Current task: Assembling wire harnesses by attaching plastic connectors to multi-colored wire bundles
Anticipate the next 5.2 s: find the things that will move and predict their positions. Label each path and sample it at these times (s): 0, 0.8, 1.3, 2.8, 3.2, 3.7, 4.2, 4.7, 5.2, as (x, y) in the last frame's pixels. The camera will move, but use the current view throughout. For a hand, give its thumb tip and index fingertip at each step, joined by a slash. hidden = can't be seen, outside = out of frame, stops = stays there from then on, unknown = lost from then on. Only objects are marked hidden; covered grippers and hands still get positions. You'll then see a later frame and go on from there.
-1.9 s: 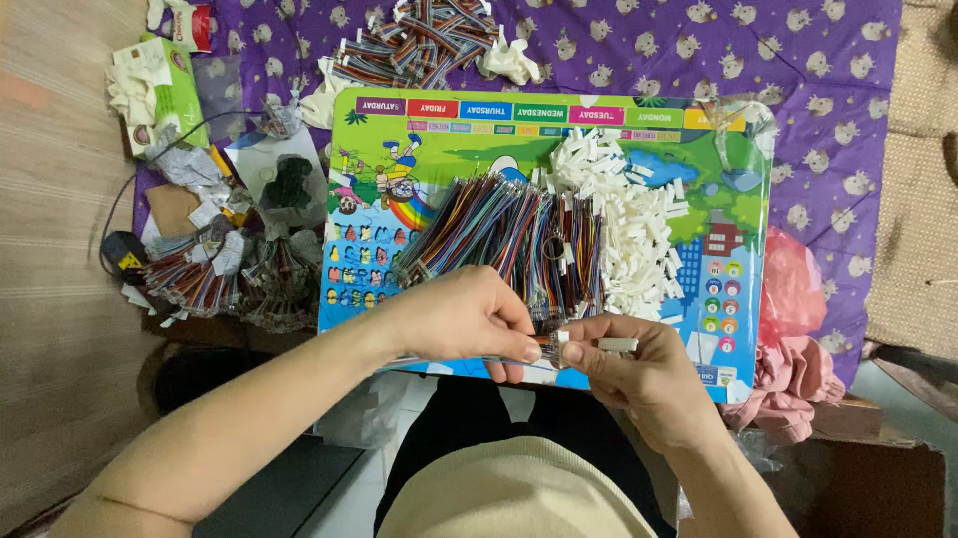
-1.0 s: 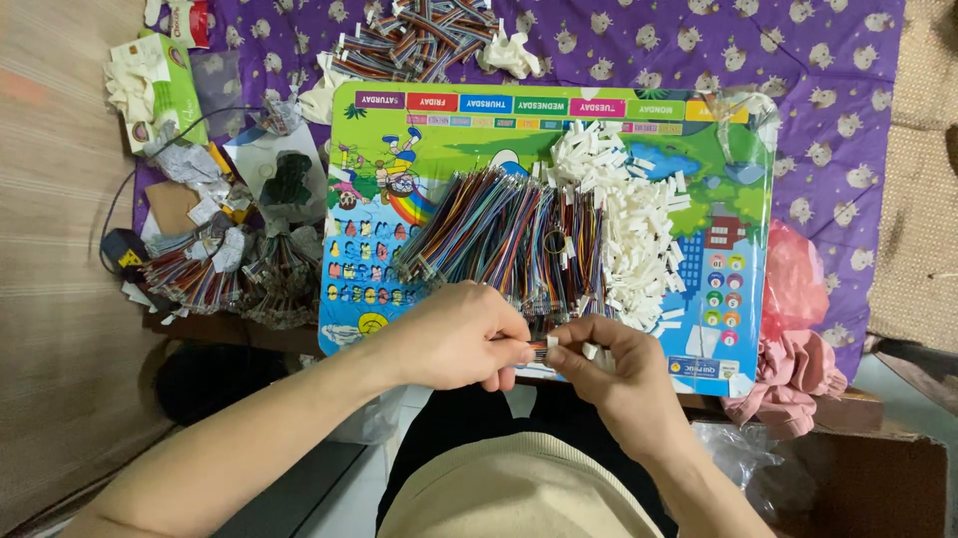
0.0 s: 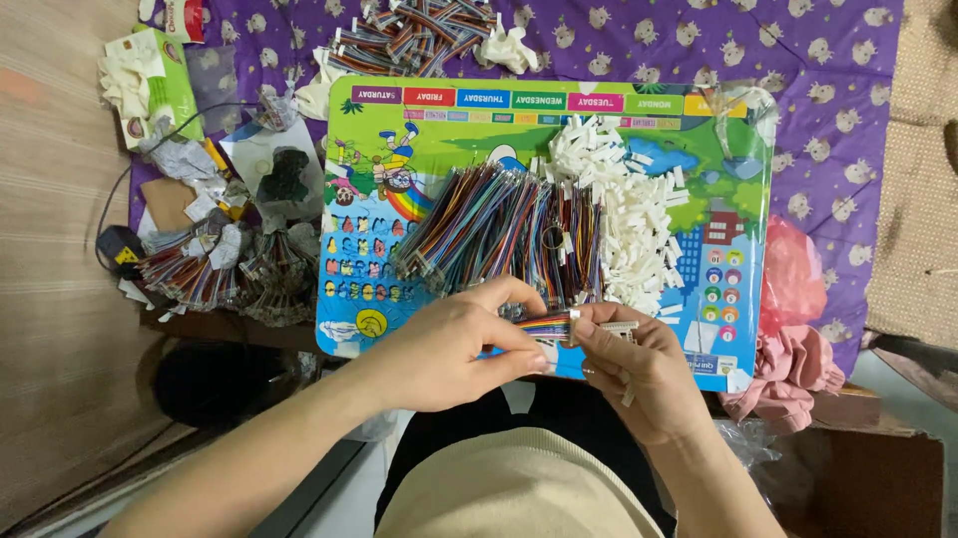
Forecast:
multi-colored wire harness: (524, 327) (488, 321) (396, 193) (381, 208) stops
multi-colored wire harness: hidden hidden hidden (537, 280) (528, 297) (516, 372) (506, 379) (501, 385) (497, 389)
left hand: (544, 367)/(544, 371) (539, 338)/(535, 354) (403, 204)/(412, 205) (544, 341)/(546, 347) (538, 244)/(556, 247) (567, 339)/(569, 340) (561, 348)/(558, 357) (552, 352)/(557, 359) (549, 348)/(553, 358)
right hand: (579, 325)/(582, 324) (586, 326)/(584, 325) (608, 283)/(570, 300) (519, 362)/(549, 388) (522, 389)/(582, 411) (579, 279)/(593, 340) (578, 300)/(568, 322) (571, 288)/(607, 372) (582, 303)/(617, 369)

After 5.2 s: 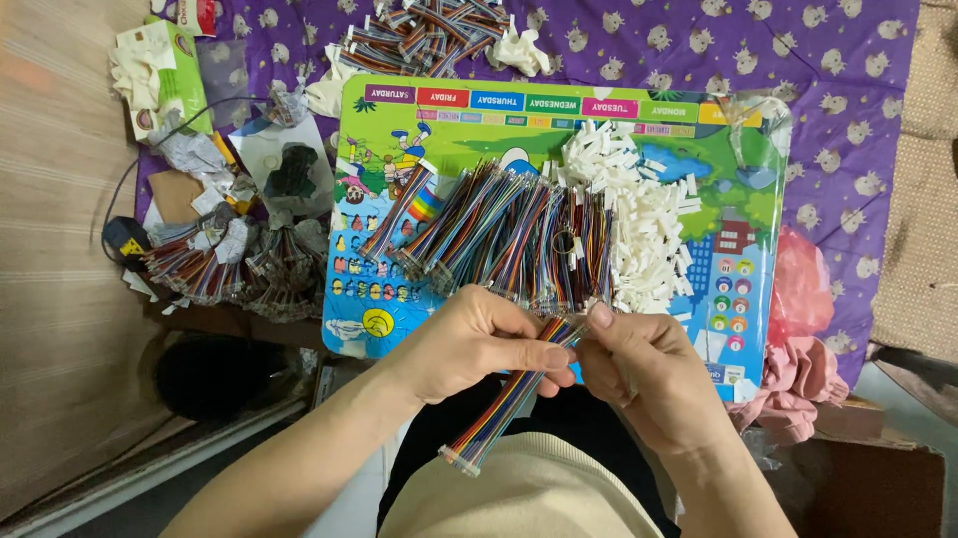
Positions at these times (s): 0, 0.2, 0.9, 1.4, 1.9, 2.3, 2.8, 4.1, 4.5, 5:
multi-colored wire harness: (510, 396) (515, 394) (506, 404) (509, 406) (506, 412) (508, 397) (494, 388) (482, 389) (500, 388) (474, 387)
handful of white plastic connectors: hidden hidden hidden hidden (628, 353) (629, 350) (630, 346) (621, 412) (620, 369) (639, 381)
left hand: (565, 357)/(568, 367) (564, 363)/(571, 368) (563, 366)/(566, 372) (563, 367)/(565, 376) (567, 364)/(574, 373) (569, 351)/(548, 386) (565, 342)/(561, 360) (557, 369)/(559, 383) (561, 375)/(571, 381) (549, 401)/(537, 412)
right hand: (599, 312)/(632, 380) (589, 316)/(605, 359) (564, 322)/(546, 345) (577, 305)/(604, 369) (574, 316)/(547, 332) (598, 306)/(616, 383) (576, 306)/(567, 347) (580, 348)/(568, 342) (588, 351)/(585, 356) (594, 382)/(573, 366)

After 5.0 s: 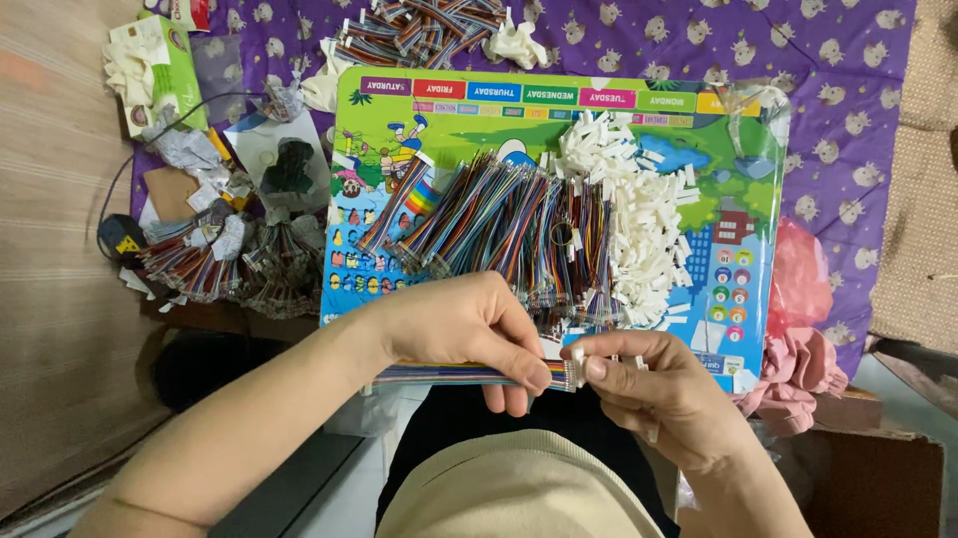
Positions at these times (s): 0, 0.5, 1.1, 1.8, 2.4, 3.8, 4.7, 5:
multi-colored wire harness: (472, 374) (469, 368) (465, 375) (527, 368) (519, 339) (386, 219) stops
multi-colored wire harness: hidden hidden hidden hidden hidden (505, 257) (512, 273) (496, 298)
handful of white plastic connectors: (638, 368) (640, 370) (628, 362) (608, 381) (609, 359) hidden hidden hidden
left hand: (547, 386)/(535, 398) (554, 379)/(534, 392) (552, 375)/(530, 384) (530, 370)/(506, 396) (536, 343)/(499, 358) (472, 287)/(442, 336) (536, 308)/(546, 317) (487, 226)/(514, 222)
right hand: (592, 369)/(571, 354) (589, 367)/(573, 360) (579, 355)/(574, 352) (552, 370)/(552, 372) (557, 342)/(555, 343) (471, 308)/(476, 328) (513, 366)/(560, 398) (510, 397)/(534, 424)

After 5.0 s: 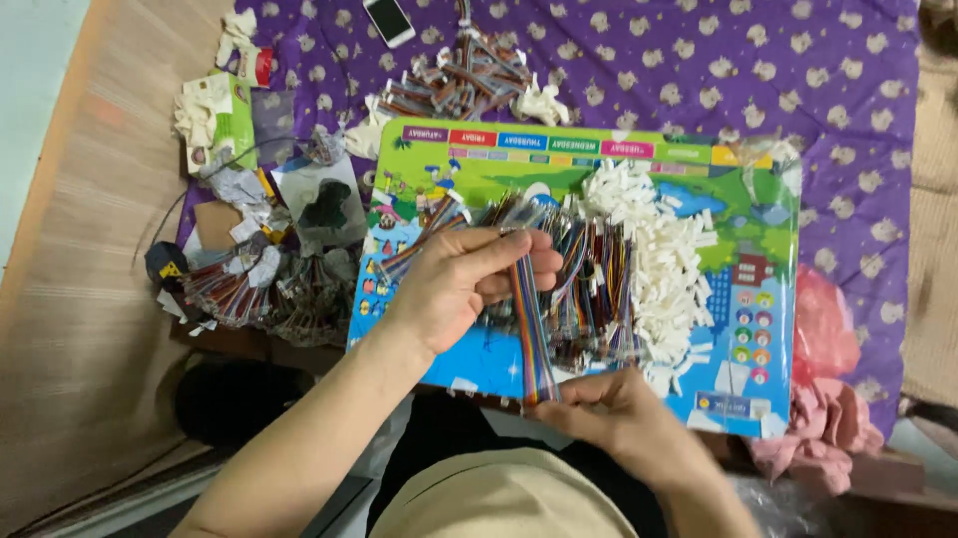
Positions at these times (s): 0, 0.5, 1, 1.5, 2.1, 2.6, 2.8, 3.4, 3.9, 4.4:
multi-colored wire harness: (527, 314) (460, 420) (448, 398) (459, 369) (469, 392) (475, 393) (469, 392) (448, 406) stops
handful of white plastic connectors: hidden hidden (605, 357) (584, 370) hidden hidden hidden hidden hidden (606, 393)
left hand: (525, 243)/(547, 244) (557, 383)/(555, 399) (547, 358)/(546, 375) (536, 356)/(539, 372) (542, 384)/(548, 397) (533, 384)/(539, 397) (540, 384)/(536, 400) (532, 403)/(521, 419) (533, 403)/(515, 418) (532, 401)/(512, 413)
right hand: (536, 414)/(559, 442) (575, 337)/(608, 400) (544, 339)/(533, 338) (580, 335)/(550, 312) (565, 353)/(562, 363) (558, 377)/(548, 364) (557, 376)/(548, 370) (572, 386)/(557, 372) (570, 385)/(552, 371) (560, 396)/(552, 375)

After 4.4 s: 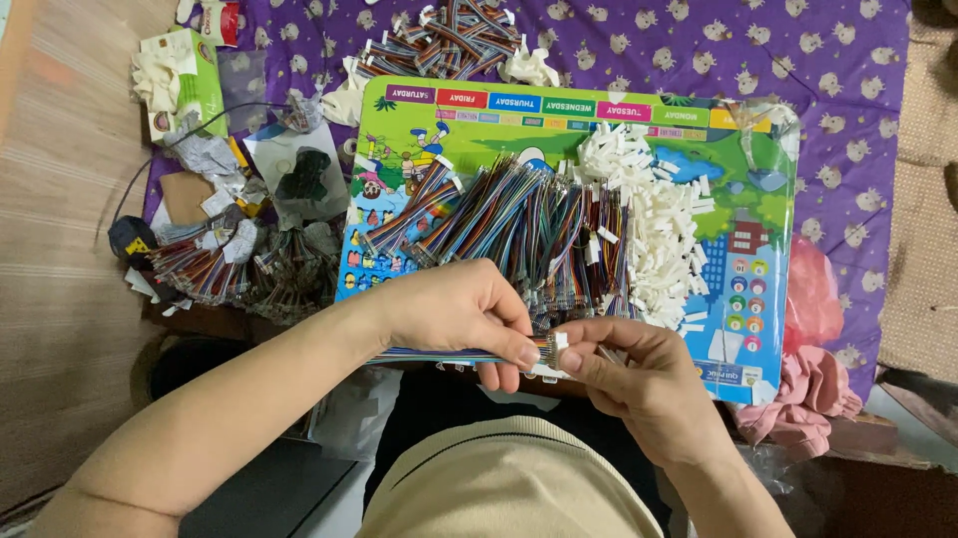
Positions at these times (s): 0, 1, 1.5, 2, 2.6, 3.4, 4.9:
multi-colored wire harness: (464, 356) (526, 351) (517, 328) (410, 234) stops
multi-colored wire harness: hidden hidden hidden hidden (627, 261) (539, 364) (485, 371)
left hand: (539, 364)/(517, 377) (529, 356)/(500, 381) (527, 339)/(500, 351) (499, 218)/(494, 215) (583, 326)/(594, 326) (617, 323)/(600, 344) (560, 357)/(555, 374)
right hand: (565, 360)/(555, 338) (543, 357)/(547, 360) (553, 336)/(550, 334) (595, 299)/(576, 304) (569, 334)/(583, 359) (634, 300)/(598, 287) (580, 328)/(571, 321)

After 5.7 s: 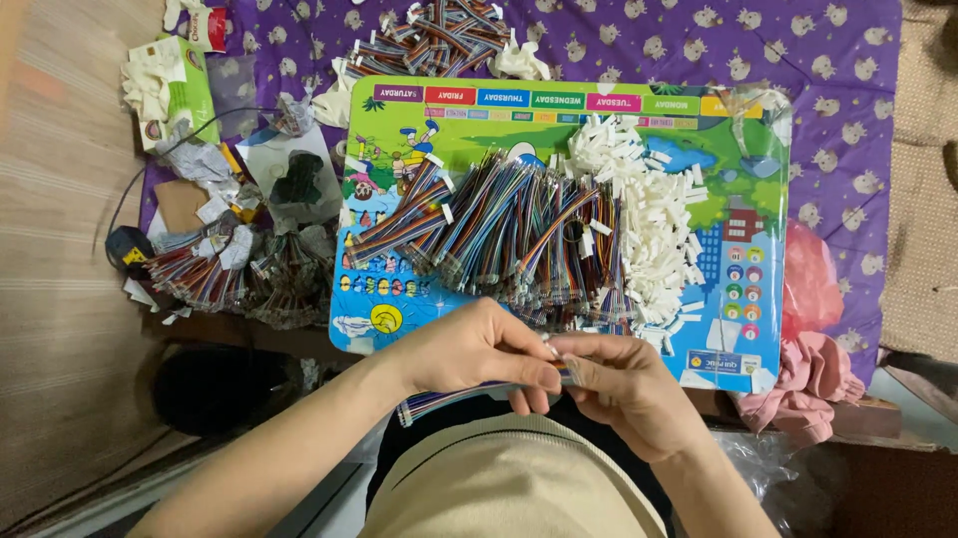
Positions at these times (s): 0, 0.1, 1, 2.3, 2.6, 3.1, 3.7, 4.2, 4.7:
multi-colored wire harness: (482, 392) (482, 395) (468, 380) (462, 371) (463, 376) (520, 357) (530, 341) (519, 340) (390, 234)
handful of white plastic connectors: hidden hidden hidden hidden hidden (614, 364) (615, 356) (594, 357) hidden
left hand: (556, 382)/(563, 391) (561, 392)/(566, 401) (551, 387)/(528, 399) (542, 377)/(523, 388) (546, 369)/(527, 381) (528, 365)/(520, 385) (540, 354)/(519, 372) (529, 352)/(502, 368) (472, 223)/(466, 213)
right hand: (568, 370)/(555, 345) (568, 377)/(548, 361) (580, 380)/(565, 360) (563, 374)/(563, 367) (559, 356)/(563, 351) (557, 362)/(558, 363) (566, 351)/(573, 352) (545, 349)/(547, 346) (572, 320)/(557, 332)

